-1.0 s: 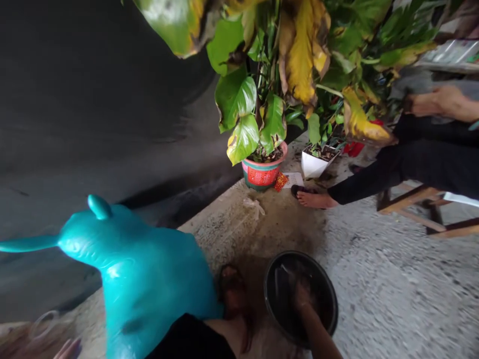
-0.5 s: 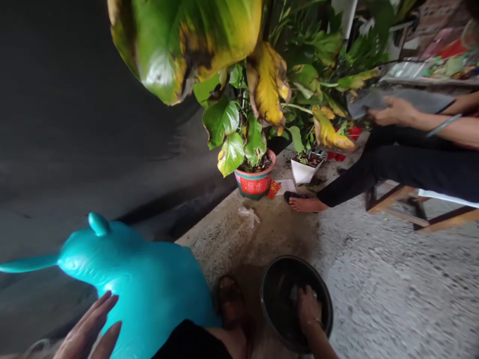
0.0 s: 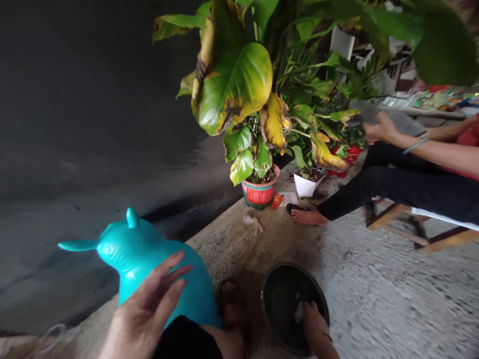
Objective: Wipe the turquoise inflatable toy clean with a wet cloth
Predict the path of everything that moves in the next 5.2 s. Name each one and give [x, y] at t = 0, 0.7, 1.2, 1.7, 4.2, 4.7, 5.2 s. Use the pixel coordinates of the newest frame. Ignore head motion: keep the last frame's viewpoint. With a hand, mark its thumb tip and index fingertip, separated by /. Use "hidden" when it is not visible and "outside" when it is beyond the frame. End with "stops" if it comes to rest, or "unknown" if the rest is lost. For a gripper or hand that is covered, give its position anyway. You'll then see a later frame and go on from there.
white and purple striped cloth: [299, 312] [309, 312] [308, 302] [311, 310] [314, 302] [311, 296] [299, 244]
left hand: [186, 286]/[182, 259] [297, 285]/[307, 307] [298, 282]/[307, 290] [307, 289]/[283, 281] [326, 299]/[327, 301] unknown
right hand: [309, 316]/[302, 307] [325, 328]/[311, 313] [313, 294]/[310, 287] [307, 283]/[302, 277] [310, 274]/[312, 287] [314, 275]/[309, 282] [306, 239]/[304, 234]

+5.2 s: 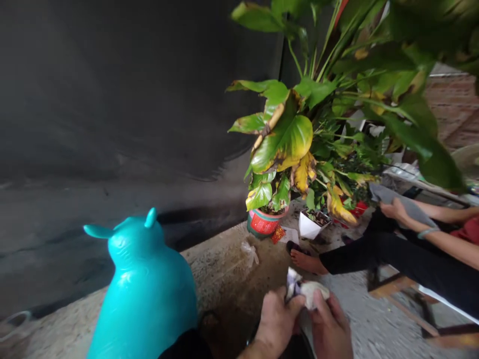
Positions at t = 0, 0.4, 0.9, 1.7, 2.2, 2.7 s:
white and purple striped cloth: [305, 291] [193, 287] [122, 352] outside [92, 308] [134, 343]
left hand: [303, 297]/[300, 306] [163, 283]/[174, 296] outside outside/[123, 355] [27, 321]/[65, 298] outside
right hand: [315, 288]/[311, 281] [212, 265]/[215, 259] [162, 329]/[170, 320] [109, 337]/[119, 343] [129, 263]/[138, 267] outside

